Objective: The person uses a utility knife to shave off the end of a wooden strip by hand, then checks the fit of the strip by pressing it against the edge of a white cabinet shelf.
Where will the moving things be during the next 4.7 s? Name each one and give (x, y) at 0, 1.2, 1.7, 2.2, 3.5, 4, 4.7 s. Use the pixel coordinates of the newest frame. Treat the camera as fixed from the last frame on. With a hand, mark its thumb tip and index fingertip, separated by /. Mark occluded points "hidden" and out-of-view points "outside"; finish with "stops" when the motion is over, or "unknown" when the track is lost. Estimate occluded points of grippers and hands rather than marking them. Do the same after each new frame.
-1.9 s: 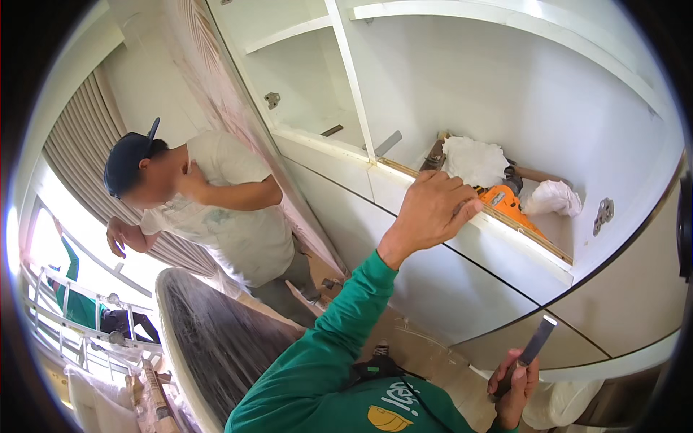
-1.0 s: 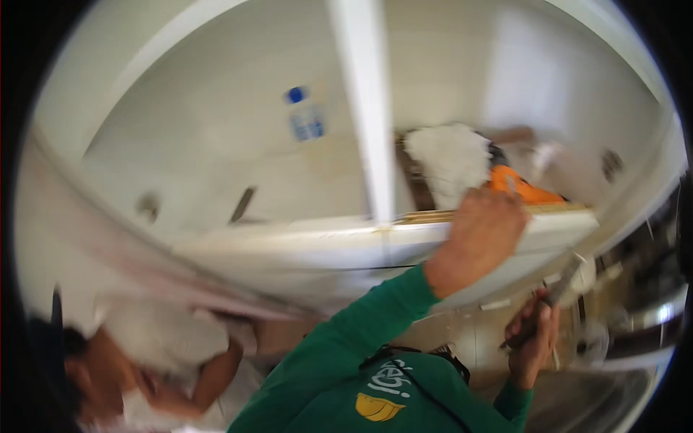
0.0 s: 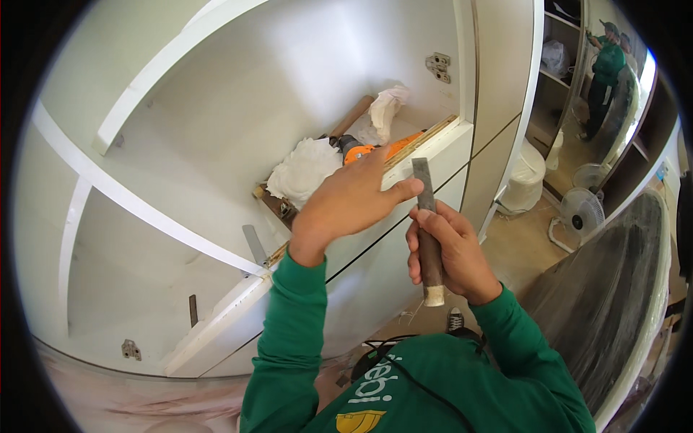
wood-handled chisel: (428, 232) (420, 215) (420, 201) (418, 209) (421, 207) (413, 195) (423, 205)
left hand: (418, 182)/(388, 154) (426, 170)/(415, 165) (429, 163)/(421, 169) (428, 172)/(424, 161) (432, 162)/(421, 168) (422, 154)/(425, 158) (429, 165)/(419, 167)
right hand: (424, 211)/(414, 219) (416, 191)/(404, 195) (418, 178)/(407, 184) (417, 182)/(402, 189) (417, 182)/(409, 185) (411, 168)/(400, 180) (419, 167)/(409, 186)

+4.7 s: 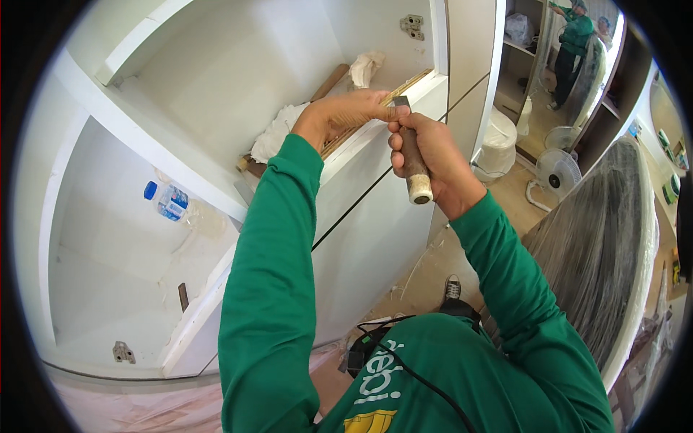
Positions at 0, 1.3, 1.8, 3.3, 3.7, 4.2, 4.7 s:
wood-handled chisel: (410, 149) (412, 127) (458, 162) hidden (474, 137) (520, 124) (415, 56)
left hand: (412, 111)/(401, 119) (418, 88)/(409, 109) (388, 88)/(390, 77) (378, 88)/(377, 87) (378, 83)/(384, 75) (127, 205)/(87, 196) (221, 277)/(185, 282)
right hand: (404, 112)/(396, 130) (410, 97)/(403, 108) (458, 133)/(449, 140) (428, 130)/(432, 142) (491, 143)/(470, 132) (519, 130)/(508, 130) (409, 74)/(398, 65)

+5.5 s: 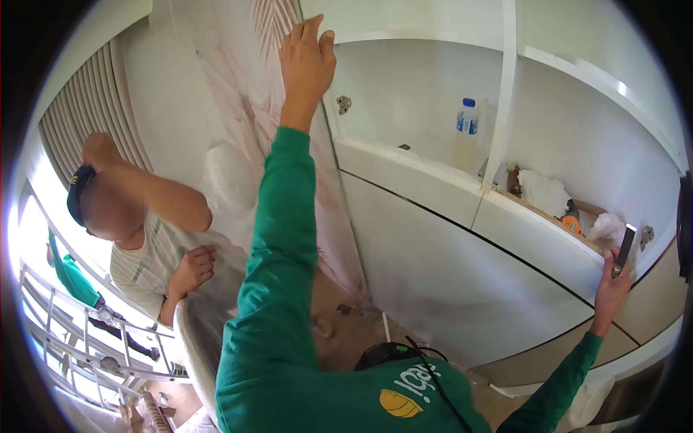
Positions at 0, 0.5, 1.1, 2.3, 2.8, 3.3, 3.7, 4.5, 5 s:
wood-handled chisel: (622, 258) (620, 258) (625, 262) (629, 261) (633, 256) (634, 258) (633, 260) (598, 285) (564, 303)
left hand: (332, 35)/(322, 18) (405, 158)/(398, 142) (434, 153)/(427, 162) (437, 153)/(429, 162) (439, 153)/(432, 163) (440, 154)/(433, 163) (438, 154)/(430, 164) (430, 158)/(423, 166) (582, 257)/(582, 245)
right hand: (610, 253)/(611, 250) (609, 254)/(610, 251) (612, 255)/(612, 253) (617, 254)/(615, 252) (619, 253)/(617, 252) (620, 255)/(620, 253) (620, 255)/(619, 253) (617, 257)/(617, 256) (578, 295)/(566, 295)

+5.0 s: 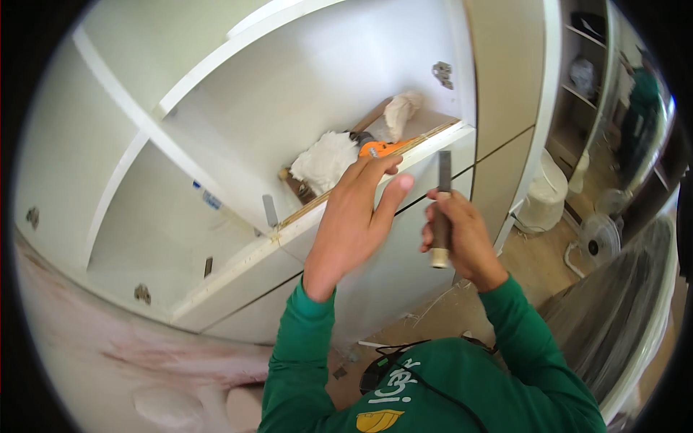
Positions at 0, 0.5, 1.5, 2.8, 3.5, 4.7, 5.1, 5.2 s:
wood-handled chisel: (442, 211) (382, 196) (385, 180) (390, 178) (399, 175) (413, 177) (436, 150) (428, 156)
left hand: (406, 180)/(396, 165) (403, 171)/(391, 157) (358, 223)/(367, 182) (371, 212)/(378, 174) (385, 205)/(387, 174) (409, 206)/(410, 172) (429, 180)/(429, 145) (420, 184)/(422, 144)
right hand: (444, 193)/(436, 203) (383, 179)/(375, 191) (401, 159)/(391, 184) (405, 156)/(406, 189) (413, 153)/(409, 185) (424, 152)/(421, 183) (443, 129)/(435, 159) (438, 133)/(432, 163)

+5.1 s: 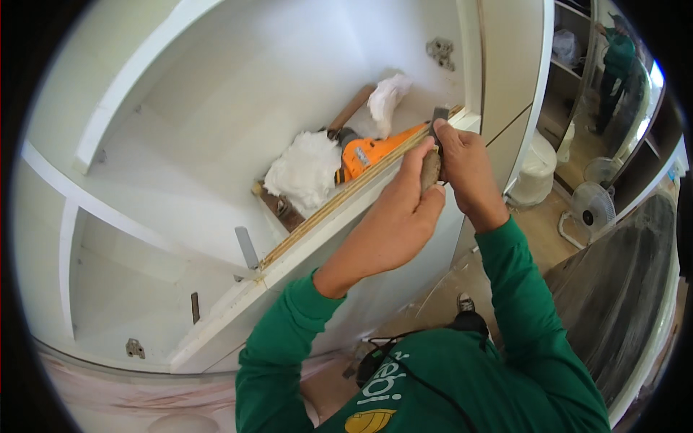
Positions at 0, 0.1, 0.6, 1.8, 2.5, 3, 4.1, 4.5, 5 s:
wood-handled chisel: (434, 149) (426, 159) (401, 187) (398, 188) (396, 185) (406, 179) (465, 227) (529, 192) (424, 101)
left hand: (433, 192)/(426, 145) (425, 200)/(420, 146) (388, 228)/(391, 182) (387, 230)/(389, 192) (379, 220)/(391, 175) (396, 211)/(402, 169) (476, 299)/(438, 228) (404, 138)/(377, 129) (411, 146)/(385, 163)
right hand: (439, 122)/(431, 159) (433, 128)/(428, 165) (416, 153)/(406, 193) (414, 158)/(404, 198) (414, 151)/(400, 189) (420, 145)/(414, 181) (475, 178)/(461, 206) (529, 136)/(514, 164) (404, 97)/(394, 101)

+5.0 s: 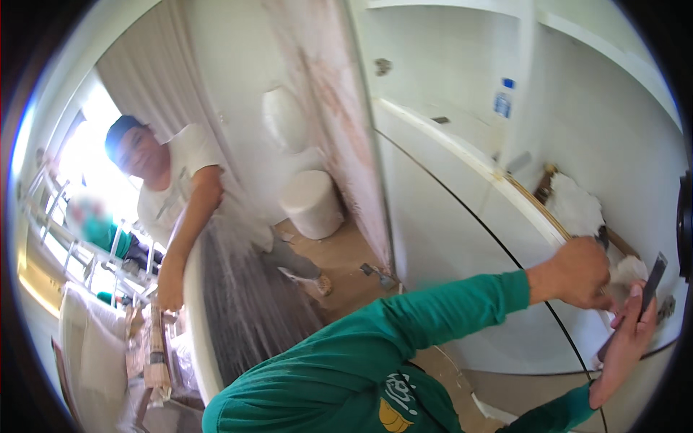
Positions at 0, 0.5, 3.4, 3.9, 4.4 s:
left hand: (602, 307)/(589, 286) (604, 299)/(592, 275) (605, 277)/(610, 267) (602, 278)/(610, 268) (591, 282)/(590, 276)
right hand: (639, 291)/(634, 285) (643, 277)/(637, 280) unknown

